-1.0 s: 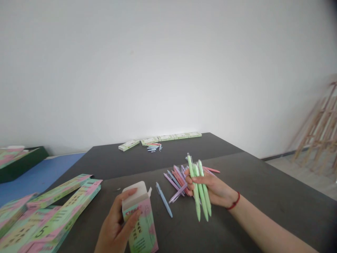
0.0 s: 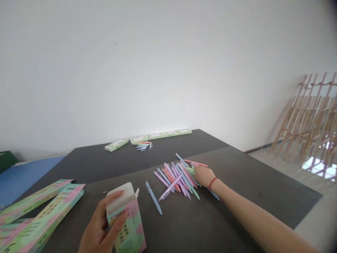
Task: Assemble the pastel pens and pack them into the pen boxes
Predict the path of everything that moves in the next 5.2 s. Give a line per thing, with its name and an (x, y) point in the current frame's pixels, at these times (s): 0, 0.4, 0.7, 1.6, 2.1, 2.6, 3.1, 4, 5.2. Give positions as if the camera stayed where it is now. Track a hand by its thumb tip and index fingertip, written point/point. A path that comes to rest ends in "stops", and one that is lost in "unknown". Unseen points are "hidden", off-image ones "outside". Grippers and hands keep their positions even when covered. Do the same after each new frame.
green and pink pen box: (126, 223) (129, 226) (130, 226) (134, 239) (133, 240) (131, 241) (131, 241) (137, 229) (137, 227)
bunch of green pens: (192, 172) (191, 167) (192, 162) (128, 180) (130, 186) (130, 187) (129, 190) (121, 226) (123, 228)
left hand: (124, 212)/(120, 195) (130, 222)/(125, 204) (130, 220)/(127, 203) (139, 224)/(139, 199) (138, 220)/(136, 196) (136, 223)/(136, 196) (136, 224)/(137, 198) (137, 236)/(137, 208) (135, 243)/(135, 209)
right hand: (192, 176)/(193, 172) (190, 170)/(191, 169) (185, 160)/(185, 164) (116, 189)/(114, 184) (118, 195)/(116, 182) (120, 187)/(112, 179) (124, 186)/(111, 187) (125, 212)/(97, 213) (130, 236)/(118, 213)

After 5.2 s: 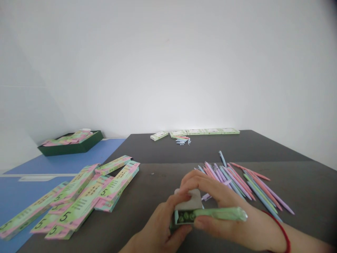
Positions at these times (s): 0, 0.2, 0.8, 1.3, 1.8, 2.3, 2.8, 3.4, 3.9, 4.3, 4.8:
green and pink pen box: (187, 215) (188, 212) (180, 208) (180, 210) (182, 210) (182, 209) (179, 208) (179, 207) (181, 220) (183, 229) (186, 219)
bunch of green pens: (190, 214) (189, 212) (180, 193) (181, 197) (182, 202) (183, 193) hidden hidden hidden hidden hidden
left hand: (185, 228)/(186, 198) (185, 224)/(187, 195) (181, 204)/(178, 181) (185, 209)/(183, 182) (185, 213)/(183, 184) (179, 198)/(179, 184) (173, 193)/(176, 190) (175, 192)/(170, 188) (171, 189)/(173, 192) (173, 193)/(176, 195) (185, 207)/(181, 190)
right hand: (196, 225)/(184, 198) (195, 198)/(193, 200) (187, 182)/(183, 185) (185, 207)/(179, 203) (192, 203)/(184, 189) (191, 193)/(184, 187) (187, 184)/(176, 182) (185, 188)/(176, 179) (184, 188)/(176, 187) (183, 197)/(175, 195) (188, 196)/(177, 188)

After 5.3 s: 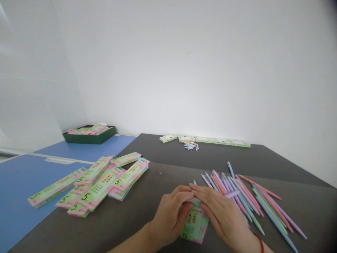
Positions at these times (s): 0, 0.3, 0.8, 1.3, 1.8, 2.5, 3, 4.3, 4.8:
green and pink pen box: (195, 221) (196, 222) (179, 192) (162, 163) (160, 162) stops
green and pink pen box: (132, 173) (132, 173) (132, 173) (132, 173) (134, 175) (233, 215) (227, 211) (190, 193) (189, 193)
bunch of purple pens: (232, 191) (232, 191) (232, 191) (232, 191) (232, 191) (232, 191) (232, 191) (226, 192) (221, 174)
left hand: (189, 205)/(197, 199) (189, 206)/(199, 202) (182, 183)/(181, 174) (165, 159)/(163, 154) (144, 171)/(142, 164) (208, 223)/(204, 210) (195, 212)/(191, 207) (185, 196)/(185, 192) (185, 196)/(186, 193)
right hand: (202, 206)/(190, 194) (205, 212)/(200, 196) (206, 201)/(204, 180) (198, 218)/(188, 212) (198, 218)/(189, 212) (215, 211)/(201, 206) (216, 207)/(198, 199) (204, 182)/(205, 180) (219, 179)/(220, 177)

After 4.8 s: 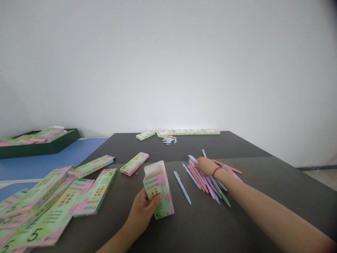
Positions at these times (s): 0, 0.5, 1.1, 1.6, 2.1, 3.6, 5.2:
green and pink pen box: (158, 192) (159, 192) (160, 194) (162, 198) (162, 197) (165, 195) (166, 195)
bunch of purple pens: (196, 163) (196, 159) (196, 162) (195, 177) (202, 166) (211, 179) hidden
right hand: (195, 168)/(196, 166) (193, 164)/(194, 161) (193, 167)/(194, 169) (187, 172)/(183, 168) (200, 166)/(202, 165) (203, 169)/(202, 173) unknown

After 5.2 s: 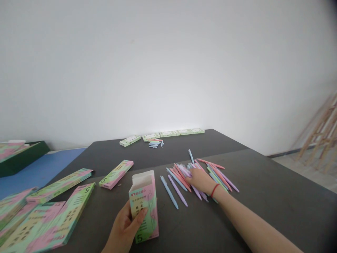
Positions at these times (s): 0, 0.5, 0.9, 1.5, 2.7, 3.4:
green and pink pen box: (144, 210) (144, 210) (146, 211) (150, 211) (151, 219) (156, 216)
bunch of purple pens: hidden (188, 182) (189, 193) (188, 173) (155, 166) (165, 164)
left hand: (146, 208)/(148, 201) (147, 209)/(151, 202) (148, 210)/(151, 202) (152, 213)/(153, 203) (155, 207)/(154, 195) (156, 202)/(156, 191)

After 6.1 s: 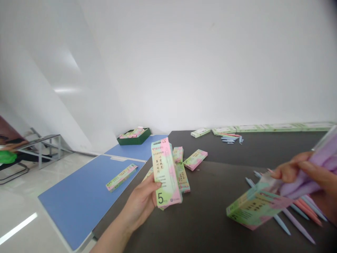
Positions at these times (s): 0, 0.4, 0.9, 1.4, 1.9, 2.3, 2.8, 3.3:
green and pink pen box: hidden (261, 204) (274, 206) (257, 206) (258, 207) (257, 208) (260, 210) (266, 217)
bunch of purple pens: hidden (324, 163) (310, 163) (281, 154) (275, 156) (274, 156) (276, 155) (277, 166)
green and pink pen box: (165, 173) (205, 178) (203, 188) stops
left hand: (163, 183)/(168, 167) (204, 189)/(207, 175) (203, 190)/(200, 176) (267, 190)/(266, 184) (267, 195)/(264, 187) (265, 194)/(266, 188) (265, 190)/(262, 178) (247, 169)/(249, 163)

